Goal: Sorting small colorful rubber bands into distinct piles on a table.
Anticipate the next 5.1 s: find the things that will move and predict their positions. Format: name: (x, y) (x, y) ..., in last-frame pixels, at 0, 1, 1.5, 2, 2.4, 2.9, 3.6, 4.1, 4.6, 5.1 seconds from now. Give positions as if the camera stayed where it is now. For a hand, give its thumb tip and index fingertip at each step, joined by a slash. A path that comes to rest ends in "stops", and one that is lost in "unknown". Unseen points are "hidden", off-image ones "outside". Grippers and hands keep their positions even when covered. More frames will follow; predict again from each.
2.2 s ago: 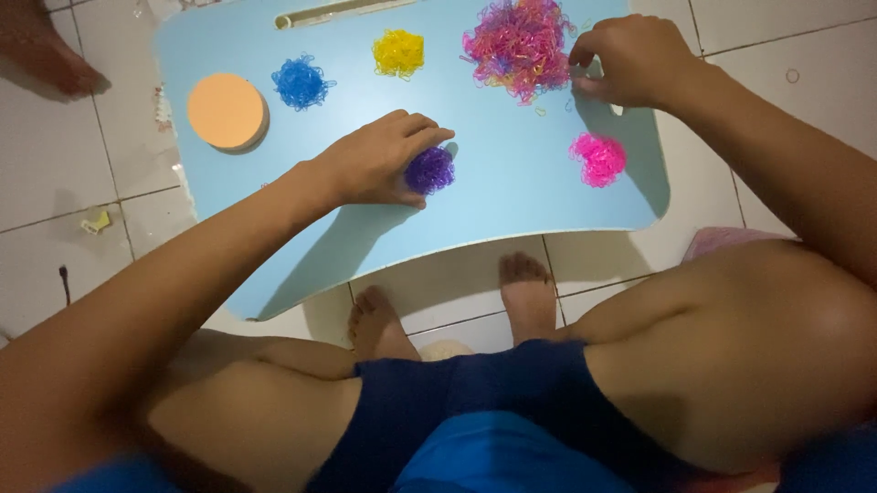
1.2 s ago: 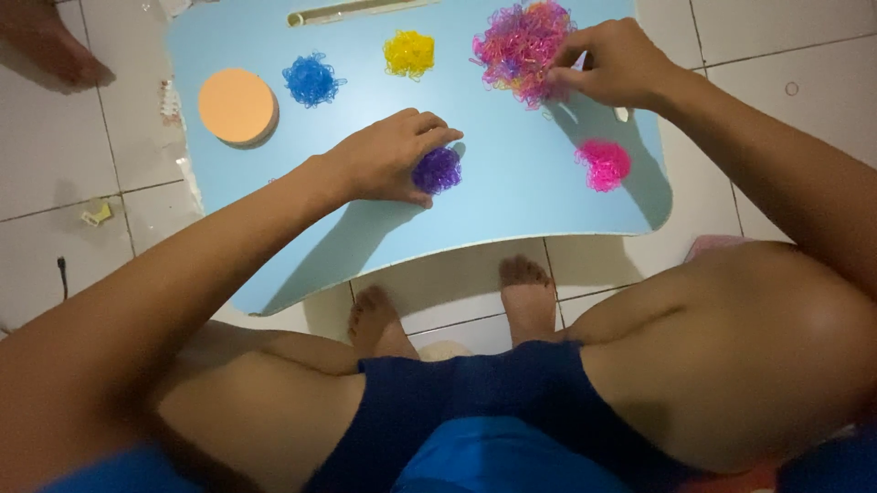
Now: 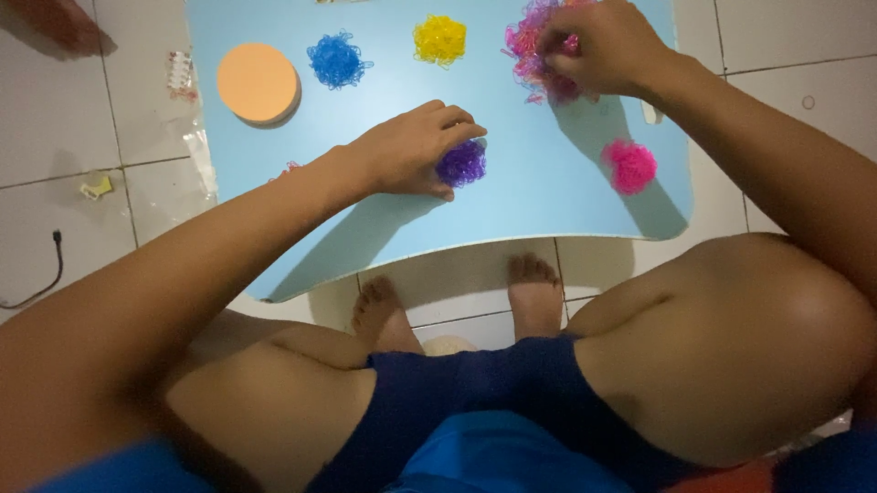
purple rubber band: hidden hidden hidden hidden (572, 87) (512, 122) (489, 132) hidden hidden hidden
left hand: (440, 196)/(482, 134) (440, 199)/(478, 137) (440, 200)/(478, 138) (437, 199)/(474, 138) (435, 200)/(475, 135) (437, 198)/(477, 122) (437, 199)/(480, 122) (449, 197)/(493, 152) (447, 196)/(498, 131) (452, 198)/(496, 137)
right hand: (554, 61)/(550, 51) (587, 88)/(592, 73) (577, 56)/(574, 42) (603, 92)/(583, 78) (588, 85)/(580, 79) (525, 126)/(517, 116) (507, 138)/(499, 127) (535, 88)/(529, 77) (573, 73)/(568, 59) (550, 85)/(542, 75)

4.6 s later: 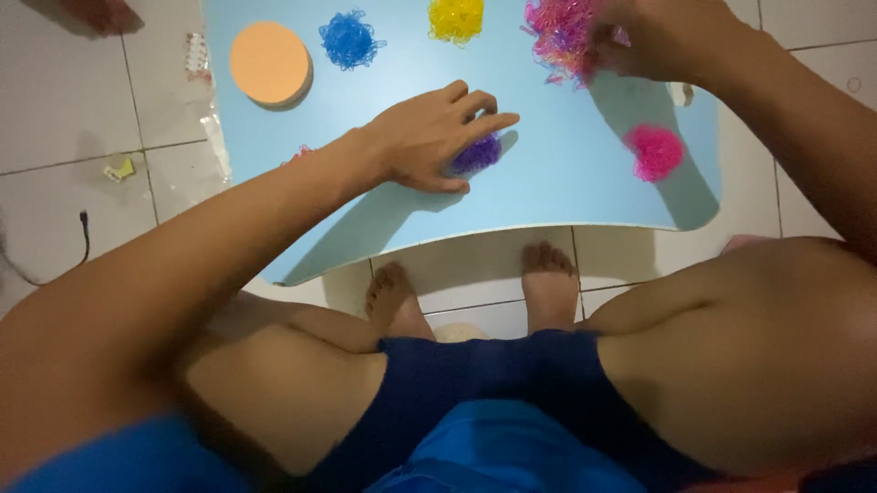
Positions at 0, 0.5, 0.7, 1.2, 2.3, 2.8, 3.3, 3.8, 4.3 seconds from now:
red rubber band: hidden hidden (551, 81) (546, 84) (490, 94) (333, 98) (304, 150) hidden hidden
left hand: (459, 183)/(514, 115) (464, 186)/(512, 122) (465, 186)/(511, 121) (465, 186)/(506, 123) (486, 108)/(480, 102) (318, 102)/(317, 90) (292, 152)/(298, 141) (331, 137)/(343, 118) (365, 123)/(370, 113)
right hand: (596, 53)/(591, 38) (570, 67)/(562, 56) (561, 70)/(562, 62) (555, 76)/(548, 65) (505, 99)/(501, 82) (510, 93)/(496, 70) (558, 60)/(560, 54) (577, 44)/(562, 33) (532, 75)/(531, 74)

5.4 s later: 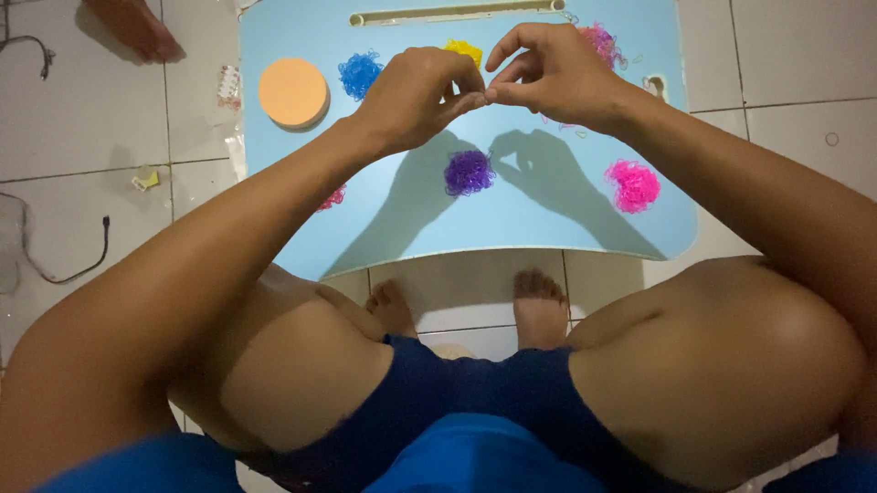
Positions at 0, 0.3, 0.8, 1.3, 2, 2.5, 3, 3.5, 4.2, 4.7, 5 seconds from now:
blue rubber band: (488, 96) (486, 108) (360, 58) hidden hidden hidden hidden hidden hidden hidden hidden
blue rubber band: hidden hidden hidden hidden hidden (531, 79) (494, 91) (391, 45) hidden hidden hidden
left hand: (484, 102)/(474, 99) (477, 113)/(468, 111) (350, 43)/(353, 42) (379, 93)/(387, 86) (391, 112)/(390, 112) (449, 105)/(442, 78) (480, 93)/(483, 91) (389, 40)/(388, 35) (408, 63)/(418, 59) (443, 162)/(457, 118) (440, 166)/(452, 124)
right hand: (491, 100)/(492, 71) (492, 111)/(489, 88) (548, 93)/(547, 78) (567, 96)/(559, 89) (561, 96)/(555, 81) (540, 85)/(543, 78) (505, 92)/(508, 87) (571, 67)/(568, 66) (582, 73)/(576, 66) (571, 89)/(572, 71) (573, 83)/(573, 70)

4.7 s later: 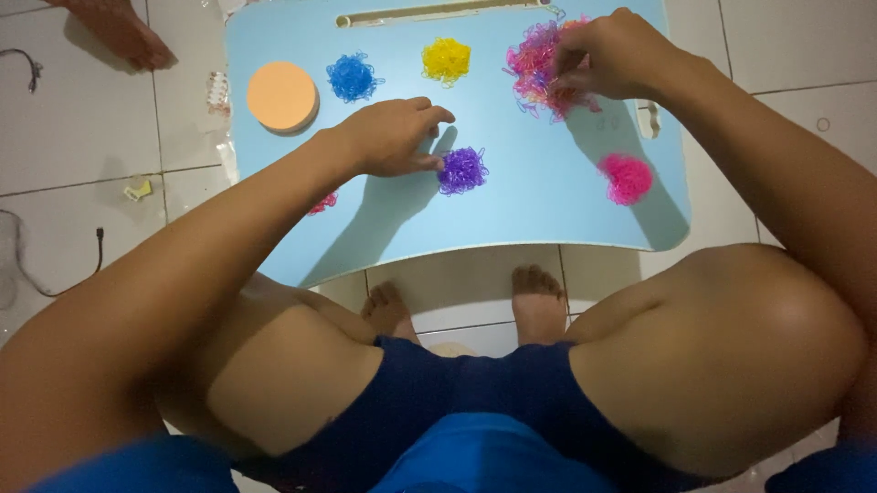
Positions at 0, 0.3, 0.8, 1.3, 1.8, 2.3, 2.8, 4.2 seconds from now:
pink rubber band: hidden hidden hidden (609, 119) (615, 152) hidden hidden hidden
purple rubber band: hidden hidden hidden hidden hidden hidden (578, 96) (511, 116)
left hand: (435, 165)/(448, 120) (432, 169)/(443, 126) (426, 171)/(440, 126) (402, 176)/(421, 128) (399, 177)/(419, 129) (398, 178)/(419, 129) (399, 178)/(421, 130) (500, 119)/(494, 119)
right hand: (561, 88)/(562, 70) (563, 81)/(563, 69) (599, 72)/(596, 64) (625, 113)/(618, 106) (628, 157)/(622, 143) (600, 110)/(590, 102) (588, 93)/(584, 81) (519, 119)/(520, 116)

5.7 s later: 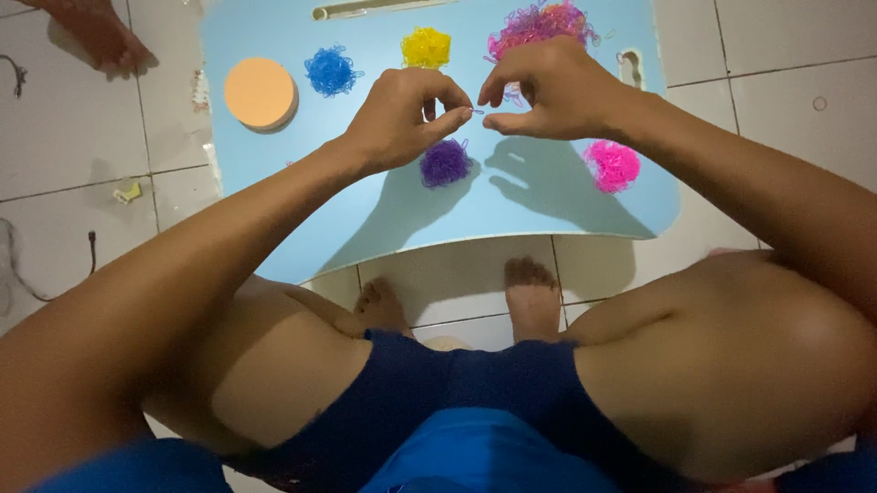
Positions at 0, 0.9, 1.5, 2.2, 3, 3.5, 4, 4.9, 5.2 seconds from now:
purple rubber band: (477, 111) (438, 137) hidden hidden hidden hidden hidden hidden hidden
red rubber band: hidden hidden hidden (585, 93) (451, 107) (299, 160) hidden hidden hidden
blue rubber band: hidden hidden hidden hidden hidden hidden hidden (518, 100) (498, 98)
left hand: (462, 115)/(463, 115) (428, 135)/(429, 129) (434, 180)/(474, 144) (430, 185)/(457, 125) (445, 103)/(447, 100) (294, 164)/(296, 144) (373, 149)/(370, 137) (394, 158)/(389, 140) (419, 122)/(421, 109)
right hand: (496, 123)/(492, 105) (571, 76)/(564, 73) (601, 61)/(583, 59) (594, 92)/(597, 85) (479, 96)/(480, 94) (569, 59)/(564, 42) (554, 79)/(546, 67) (524, 86)/(525, 81) (507, 92)/(506, 86)

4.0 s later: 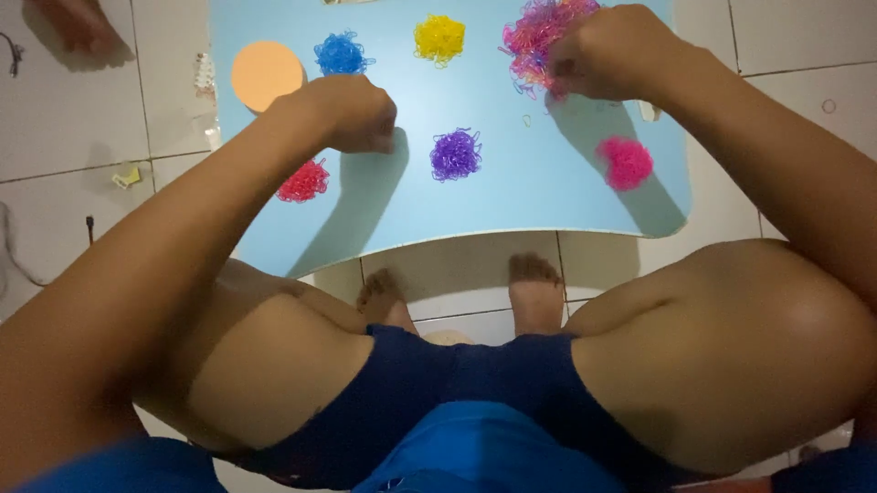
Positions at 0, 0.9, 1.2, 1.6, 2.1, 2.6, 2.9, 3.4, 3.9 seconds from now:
blue rubber band: hidden (528, 97) (509, 95) (473, 92) (338, 51) hidden hidden hidden hidden
yellow rubber band: (528, 120) (528, 120) (528, 120) (528, 120) (528, 120) (525, 121) (521, 116) (485, 55) (488, 56)
left hand: (382, 142)/(379, 130) (402, 152)/(398, 134) (428, 116)/(431, 104) (467, 98)/(462, 93) (334, 44)/(330, 36) (410, 100)/(418, 94) (443, 117)/(450, 102) (485, 66)/(481, 51) (482, 61)/(479, 53)
right hand: (566, 77)/(558, 64) (535, 83)/(536, 78) (518, 89)/(517, 83) (483, 95)/(482, 75) (555, 68)/(545, 54) (541, 113)/(533, 112) (535, 108)/(532, 104) (489, 53)/(491, 49) (495, 67)/(494, 49)

